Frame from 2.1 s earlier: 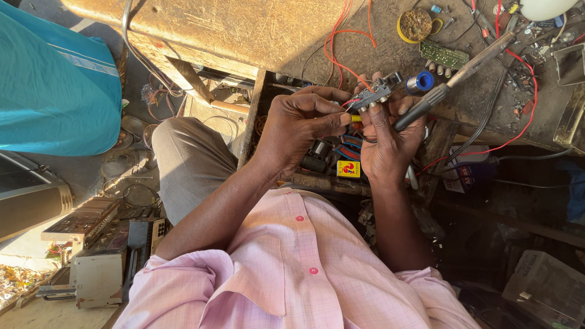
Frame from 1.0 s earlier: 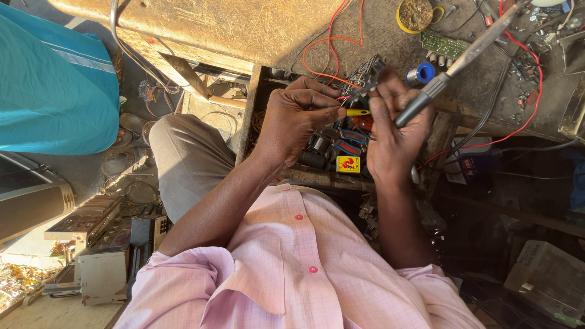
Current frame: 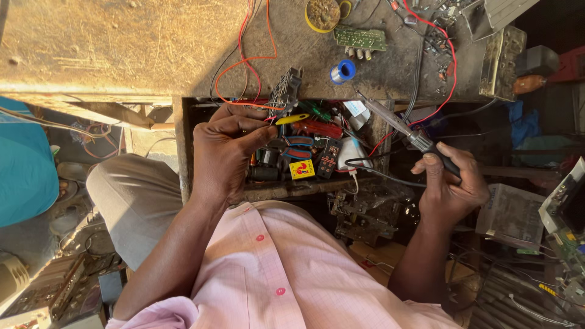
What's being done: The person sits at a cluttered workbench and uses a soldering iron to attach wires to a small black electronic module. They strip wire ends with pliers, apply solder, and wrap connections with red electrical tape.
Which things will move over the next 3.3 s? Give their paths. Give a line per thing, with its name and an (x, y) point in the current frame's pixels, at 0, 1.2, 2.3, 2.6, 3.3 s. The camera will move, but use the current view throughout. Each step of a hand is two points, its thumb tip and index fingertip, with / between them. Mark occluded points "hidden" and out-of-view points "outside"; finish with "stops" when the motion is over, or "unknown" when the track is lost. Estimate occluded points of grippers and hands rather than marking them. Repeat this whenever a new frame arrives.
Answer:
soldering iron: (413, 137) (405, 127) (353, 156) (350, 155) (342, 160)
left hand: (273, 134)/(271, 126) (273, 134)/(270, 125) (281, 124)/(281, 121) stops
right hand: (433, 151)/(441, 147) (421, 140)/(428, 134) (380, 168)/(399, 162) (377, 165)/(393, 161) (364, 173)/(381, 170)

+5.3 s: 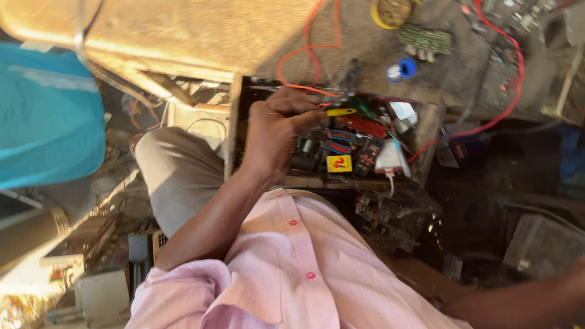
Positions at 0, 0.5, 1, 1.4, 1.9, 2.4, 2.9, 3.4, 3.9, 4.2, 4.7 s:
small black electronic module: (347, 82) (339, 93) (355, 113) (395, 152) (408, 197) (375, 216) hidden hidden hidden (202, 111) (202, 111)
soldering iron: hidden (571, 138) (555, 110) (539, 85) (539, 85) (539, 85) hidden hidden hidden hidden hidden
bunch of red and orange wires: (309, 50) (311, 54) (310, 60) (322, 85) (357, 107) (343, 100) (267, 108) (200, 93) (215, 70) stops
roll of red electrical tape: hidden (270, 153) (270, 153) (270, 153) (270, 153) (270, 153) (270, 153) (270, 153) (284, 141) (292, 142) (272, 131)
left hand: (320, 118)/(320, 113) (299, 131)/(297, 123) (319, 139)/(319, 134) (353, 166)/(351, 162) (329, 119)/(330, 105) (341, 102)/(359, 104) (258, 128)/(277, 111) (200, 108)/(202, 91) (221, 107)/(202, 90) (298, 175)/(287, 139) (284, 156)/(280, 136)

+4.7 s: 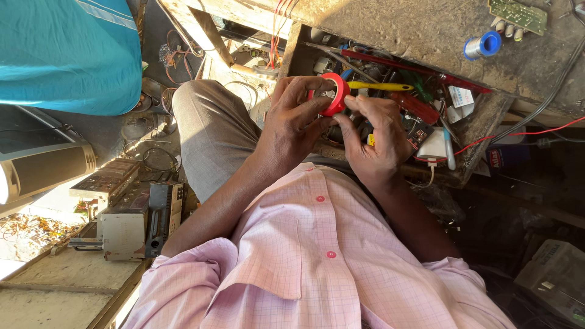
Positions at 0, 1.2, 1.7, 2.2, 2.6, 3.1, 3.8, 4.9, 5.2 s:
roll of red electrical tape: (329, 94) (327, 102) (322, 98) (320, 105) (327, 115) outside (341, 121) stops
piece of red tape: hidden hidden hidden hidden hidden (363, 122) (353, 101) (354, 91) (369, 97)
left hand: (331, 124)/(333, 102) (332, 89)/(339, 82) (329, 85)/(336, 91) (334, 96)/(339, 76) (337, 109)/(342, 100) outside (346, 106)/(349, 77) (294, 78)/(286, 57) (280, 54)/(254, 18)
right hand: (336, 112)/(358, 97) (355, 112)/(372, 114) (356, 128)/(376, 108) (344, 118)/(360, 104) (355, 112)/(382, 119) (377, 141)/(370, 136) (358, 99)/(374, 91) (355, 97)/(352, 94) (373, 99)/(373, 97)

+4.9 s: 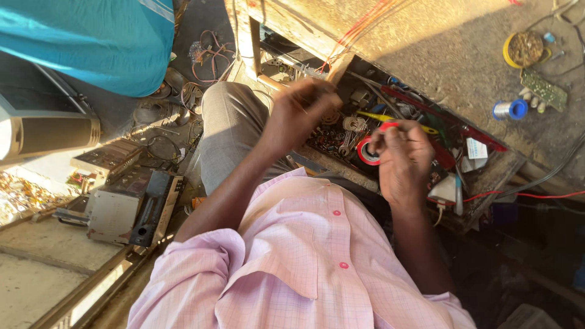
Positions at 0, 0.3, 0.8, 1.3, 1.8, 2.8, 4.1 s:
bunch of red and orange wires: (352, 32) (352, 32) (343, 35) (309, 60) (300, 74) stops
piece of red tape: (389, 126) (402, 134) (381, 132) (287, 104) (282, 112) (270, 108) (265, 116)
left hand: (337, 103)/(334, 83) (326, 79)/(311, 43) (306, 72)/(302, 75) (261, 109)/(262, 104) (267, 125)/(267, 104) (257, 123)/(262, 112) (258, 128)/(260, 118)
right hand: (390, 131)/(387, 128) (405, 136)/(404, 135) (381, 135)/(381, 133) (292, 106)/(286, 96) (289, 108)/(287, 107) (274, 110)/(273, 110) (274, 116)/(270, 119)

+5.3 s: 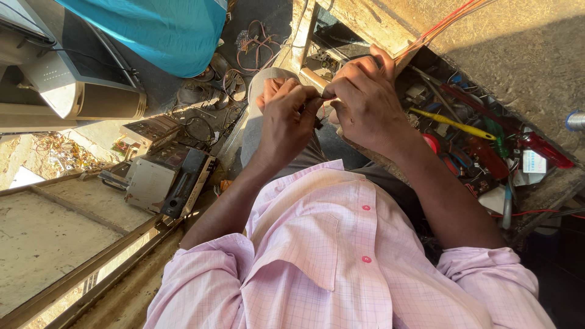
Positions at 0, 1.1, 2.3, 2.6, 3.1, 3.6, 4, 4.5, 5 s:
bunch of red and orange wires: (422, 39) (413, 68) (450, 46) stops
roll of red electrical tape: (430, 143) (430, 143) (430, 143) (408, 129) (394, 121) (385, 113) (383, 108) (384, 114) (393, 115)
left hand: (319, 100)/(319, 98) (312, 113)/(305, 99) (364, 113)/(359, 87) (405, 157)/(411, 132) (392, 143)/(398, 121) (390, 104)/(396, 114) (396, 104)/(397, 97) (402, 114)/(405, 88) (408, 112)/(414, 106)
right hand: (331, 102)/(329, 93) (321, 104)/(324, 101) (440, 143)/(453, 132) (414, 141)/(441, 122) (412, 137)/(432, 133) (409, 144)/(427, 146) (410, 154)/(437, 132) (399, 137)/(419, 126) (422, 119)/(449, 138)

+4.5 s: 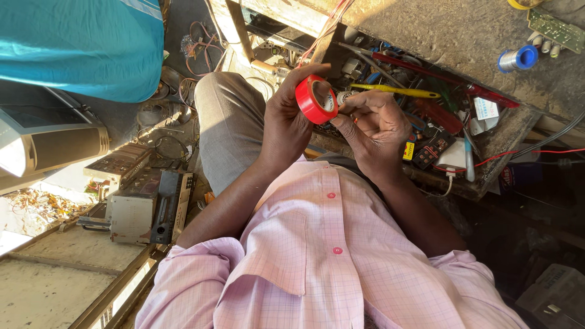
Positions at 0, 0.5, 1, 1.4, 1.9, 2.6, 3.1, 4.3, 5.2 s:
bunch of red and orange wires: (331, 23) (331, 23) (331, 23) (331, 23) (331, 23) outside (316, 6) outside outside
roll of red electrical tape: (316, 99) (321, 99) (347, 93) (337, 105) (324, 122) stops
piece of red tape: hidden hidden (381, 101) (352, 109) (337, 108) (365, 98) (334, 56) (293, 50) (279, 27)
left hand: (330, 97)/(327, 68) (333, 94)/(340, 85) (332, 84)/(329, 73) (349, 116)/(354, 87) (328, 109)/(329, 89) (321, 41)/(326, 26) (293, 59)/(298, 64) (285, 54)/(291, 43) (282, 33)/(272, 17)
right hand: (337, 119)/(353, 103) (349, 98)/(377, 112) (383, 102)/(413, 96) (362, 106)/(378, 94) (342, 119)/(339, 98) (370, 99)/(369, 95) (341, 59)/(337, 52) (301, 51)/(298, 53) (301, 28)/(288, 27)

